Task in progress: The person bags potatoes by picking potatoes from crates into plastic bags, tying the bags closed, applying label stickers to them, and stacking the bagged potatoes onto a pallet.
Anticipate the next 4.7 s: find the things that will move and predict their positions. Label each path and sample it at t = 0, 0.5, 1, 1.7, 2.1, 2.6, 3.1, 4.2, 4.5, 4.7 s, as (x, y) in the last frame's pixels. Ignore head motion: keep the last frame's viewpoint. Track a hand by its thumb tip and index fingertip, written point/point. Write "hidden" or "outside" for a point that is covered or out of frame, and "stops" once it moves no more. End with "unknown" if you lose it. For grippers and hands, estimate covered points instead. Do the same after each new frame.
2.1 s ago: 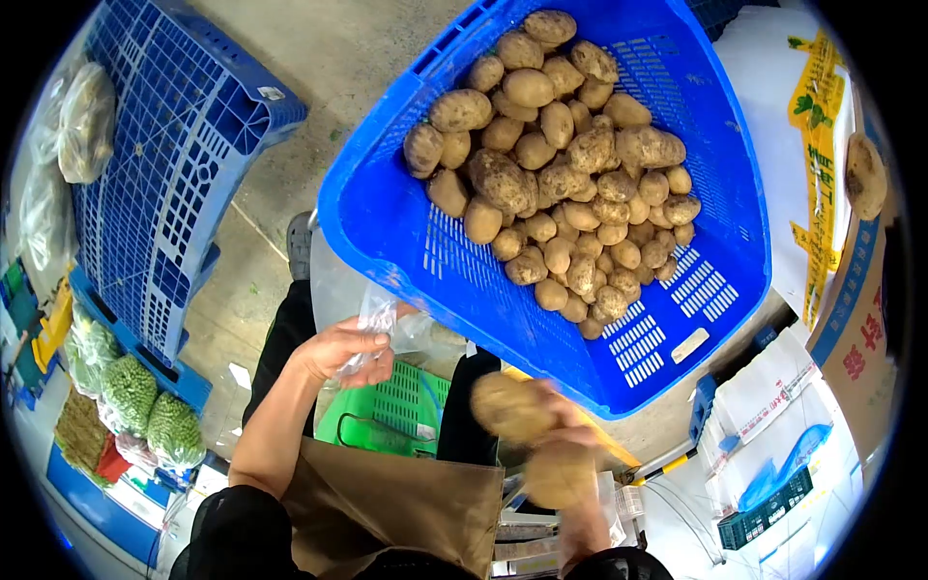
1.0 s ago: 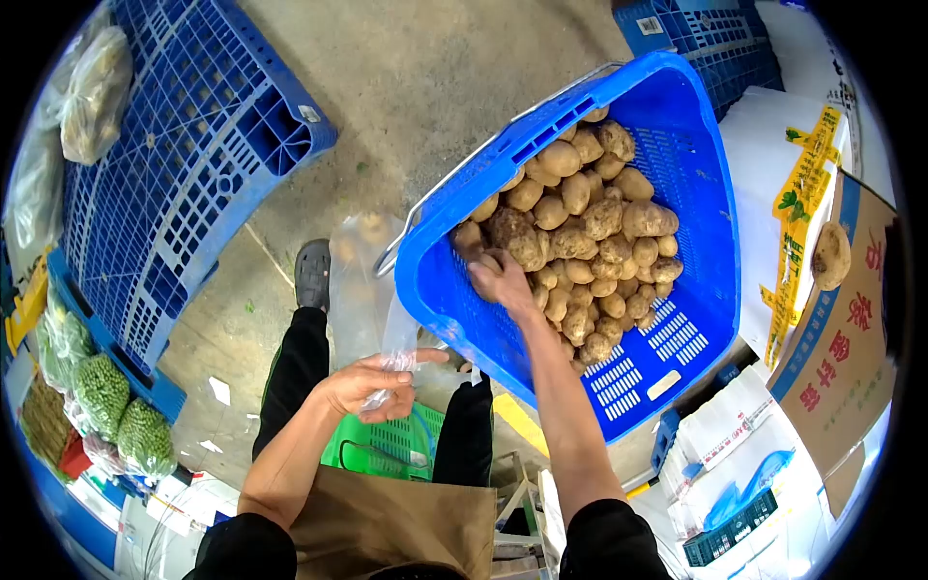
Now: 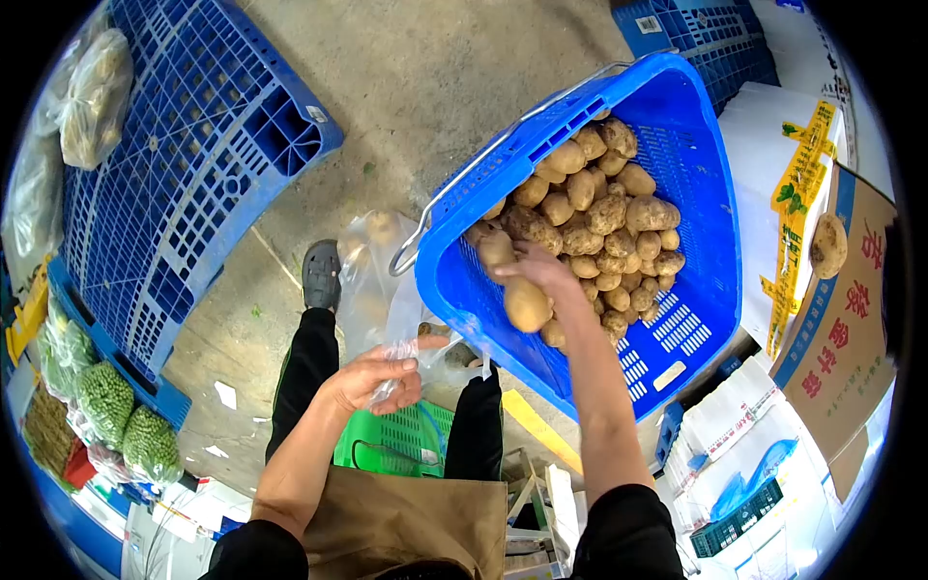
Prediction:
clear plastic bag: (381, 290) (384, 292) (385, 294) (392, 282) (393, 279) (395, 278) (389, 285) (375, 284) (378, 275) (375, 272)
smooth oval potato: (526, 304) (512, 470) hidden hidden hidden hidden hidden hidden hidden hidden
brown oval potato: (496, 251) (456, 430) hidden hidden hidden hidden hidden hidden hidden hidden
tan potato: hidden (528, 288) (528, 288) (490, 258) (517, 229) (519, 245) (521, 263) hidden hidden hidden
brown potato: hidden hidden hidden hidden hidden (493, 197) (507, 211) hidden hidden hidden
left hand: (414, 360)/(440, 343) (424, 381)/(449, 368) (423, 379)/(449, 368) (427, 361)/(452, 348) (433, 357)/(455, 344) (432, 356)/(455, 345) (424, 358)/(444, 342) (422, 374)/(447, 369) (425, 365)/(450, 359) (425, 359)/(450, 354)
right hand: (502, 275)/(513, 250) (477, 432)/(458, 422) (562, 225)/(580, 195) (486, 272)/(493, 223) (497, 197)/(520, 188) (483, 201)/(493, 185) (517, 236)/(516, 209) (525, 210)/(541, 183) (518, 192)/(521, 161) (520, 198)/(531, 163)

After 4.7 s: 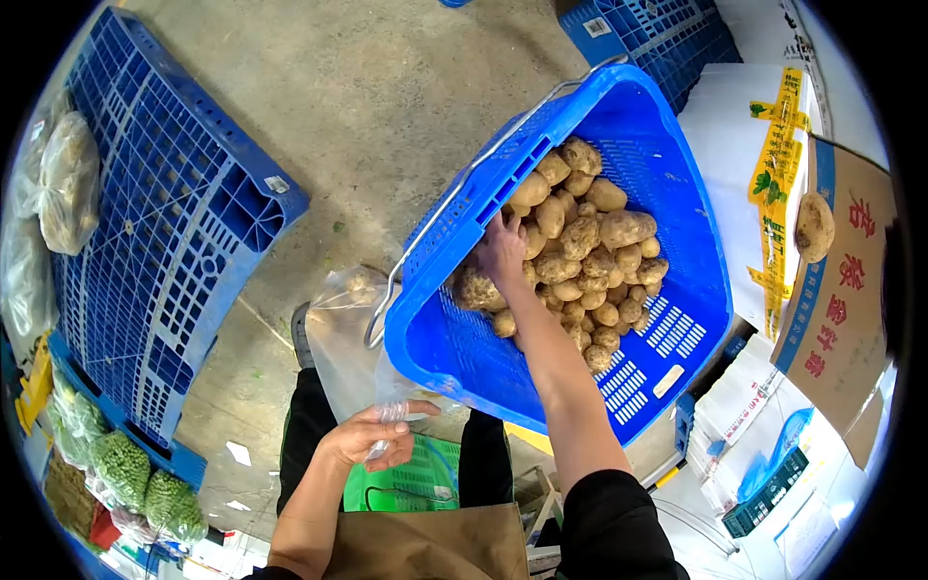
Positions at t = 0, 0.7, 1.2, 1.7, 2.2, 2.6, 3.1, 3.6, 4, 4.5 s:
clear plastic bag: (349, 348) (354, 340) (349, 339) (353, 338) (363, 348) (383, 374) (405, 392) (419, 400) (409, 396) (397, 395)
large pale potato: hidden (463, 258) (483, 262) (513, 299) (518, 313) stops
small oblong potato: hidden hidden hidden (534, 371) (569, 385) (601, 411) (613, 393) (587, 395) (626, 444) (435, 421)
small muddy potato: hidden hidden hidden hidden hidden hidden hidden (592, 361) (617, 405) hidden
left hand: (407, 426)/(433, 413) (417, 419)/(443, 405) (409, 414)/(433, 400) (405, 410)/(429, 398) (415, 418)/(433, 402) (422, 421)/(435, 402) (435, 419)/(442, 404) (446, 417)/(448, 403) (446, 425)/(454, 407) (432, 443)/(448, 424)
right hand: (489, 237)/(494, 200) (464, 201)/(479, 214) (487, 223)/(498, 225) (526, 335)/(534, 312) (558, 354)/(564, 338) (591, 385)/(613, 363) (615, 362)/(622, 348) (585, 371)/(602, 359) (625, 420)/(613, 394) (462, 424)/(450, 412)

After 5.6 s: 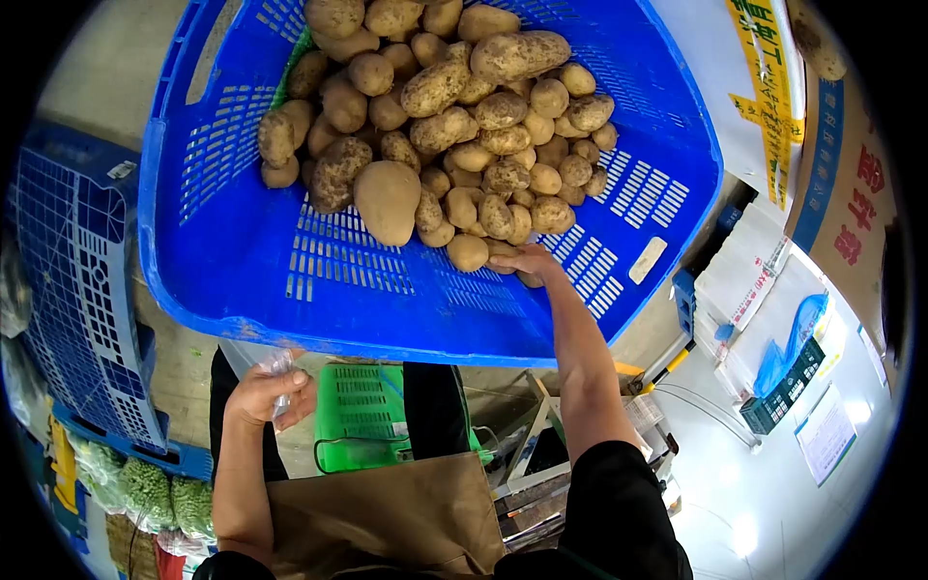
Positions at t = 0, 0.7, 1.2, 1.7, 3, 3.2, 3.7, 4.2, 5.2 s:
clear plastic bag: (261, 358) (200, 345) (195, 351) (236, 358) (268, 357) (265, 358) (246, 355) (207, 361) (199, 349)
small tan potato: (502, 258) (560, 289) (270, 348) hidden hidden hidden hidden hidden hidden
pair of yellow potatoes: hidden hidden hidden hidden (520, 236) (523, 240) (575, 307) (297, 383) hidden
left hand: (298, 374)/(319, 348) (223, 366)/(252, 333) (207, 402)/(249, 367) (237, 394)/(273, 356) (287, 361)/(301, 395) (285, 359)/(298, 391) (268, 376)/(297, 355) (255, 431)/(283, 430) (260, 403)/(294, 396)
right hand: (489, 263)/(509, 244) (554, 308)/(559, 290) (307, 411)/(302, 357) (506, 241)/(530, 213) (550, 209)/(557, 216) (549, 219)/(554, 218) (596, 312)/(554, 284) (310, 368)/(299, 380) (451, 259)/(465, 229)

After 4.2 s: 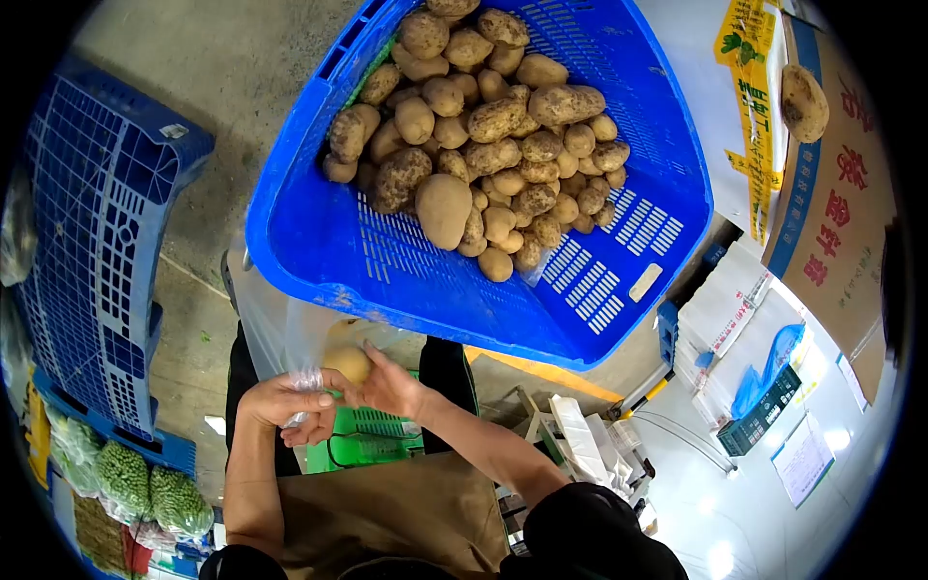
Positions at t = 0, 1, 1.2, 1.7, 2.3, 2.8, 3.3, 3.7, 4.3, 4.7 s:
clear plastic bag: (281, 328) (278, 314) (269, 300) (251, 274) (246, 250) (238, 236) (231, 239) (232, 254) (232, 265) (227, 274)
long muddy potato: (566, 103) (566, 103) (566, 103) (568, 133) (526, 224) stops
smooth tan potato: (541, 71) (541, 71) (541, 71) (541, 71) (535, 73) (495, 59) (509, 124) (522, 202) (536, 367) hidden
round tan potato: hidden hidden hidden hidden hidden hidden hidden (488, 53) (491, 314) hidden
left hand: (330, 399)/(351, 402) (346, 369)/(370, 367) (342, 364)/(369, 361) (331, 354)/(363, 342) (336, 332)/(363, 337) (333, 324)/(362, 334) (306, 325)/(341, 328) (290, 331)/(323, 330) (271, 339)/(294, 335) (270, 381)/(299, 371)
right hand: (365, 350)/(342, 364) (483, 268)/(496, 244) (521, 199)/(528, 196) (585, 137)/(580, 133) (545, 57)/(553, 70) (499, 31)/(504, 26) (458, 65)/(465, 48) (457, 65)/(462, 46) (540, 313)/(485, 287) (335, 348)/(318, 353)

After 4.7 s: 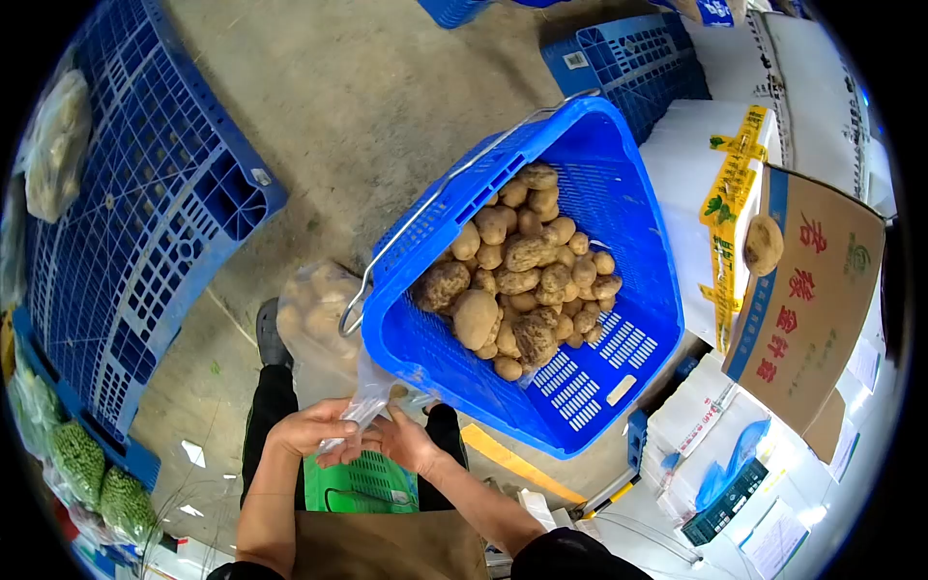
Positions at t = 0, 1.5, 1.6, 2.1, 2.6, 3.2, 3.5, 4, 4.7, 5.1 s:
clear plastic bag: (325, 333) (342, 306) (340, 305) (338, 315) (340, 320) (339, 316) (331, 320) (329, 325) (337, 318) (334, 313)
oblong brown potato: hidden (492, 228) (496, 248) (418, 459) hidden hidden hidden hidden hidden hidden
round yellow potato: hidden hidden hidden hidden hidden hidden (494, 273) (488, 412) hidden hidden
left hand: (353, 426)/(369, 422) (369, 387)/(381, 401) (366, 387)/(378, 400) (360, 402)/(379, 397) (362, 402)/(392, 388) (357, 396)/(386, 381) (358, 395)/(388, 382) (359, 401)/(387, 386) (357, 400)/(386, 388) (357, 395)/(388, 380)
right hand: (386, 411)/(363, 413) (468, 207)/(489, 202) (475, 227)/(492, 229) (439, 485)/(426, 449) (494, 226)/(495, 209) (480, 231)/(489, 222) (488, 275)/(492, 251) (498, 416)/(475, 372) (504, 236)/(515, 226) (499, 244)/(510, 238)

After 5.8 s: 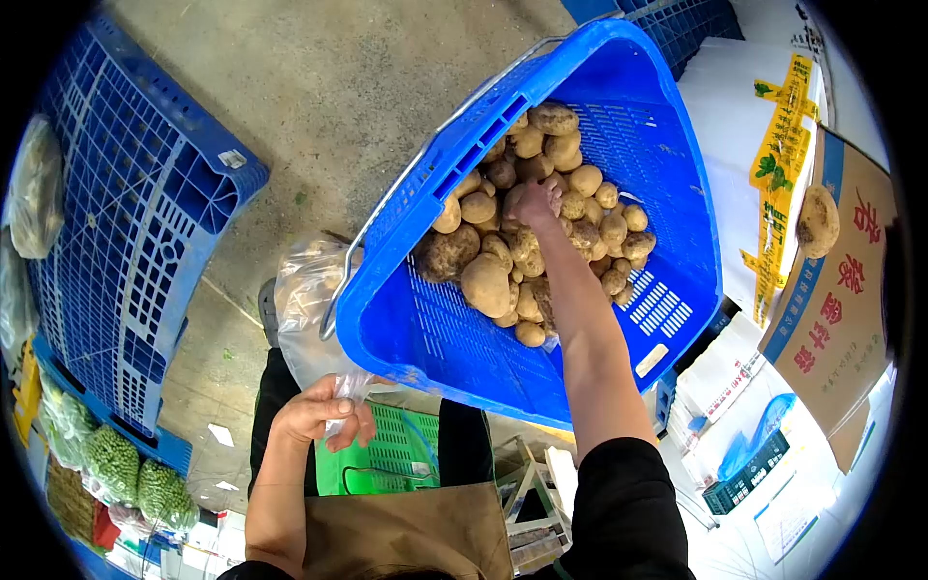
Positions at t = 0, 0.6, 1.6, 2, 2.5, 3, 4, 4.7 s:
clear plastic bag: (315, 316) (303, 325) (318, 341) (312, 340) (312, 334) (314, 314) (315, 320) (325, 312)
large oval potato: (519, 207) (527, 247) (369, 387) (364, 393) (364, 385) hidden hidden hidden
mud-speckled potato: hidden hidden (555, 193) (518, 423) hidden hidden hidden hidden
left hand: (346, 406)/(384, 382) (340, 415)/(379, 387) (292, 403)/(355, 379) (305, 412)/(365, 385) (301, 411)/(361, 386) (311, 404)/(368, 382) (304, 402)/(361, 381) (335, 391)/(379, 384)
right hand: (514, 212)/(535, 185) (528, 271)/(560, 232) (541, 237)/(545, 201) (529, 429)/(512, 379) (490, 226)/(510, 199) (467, 222)/(507, 195) (446, 450)/(437, 416) (478, 239)/(487, 223)

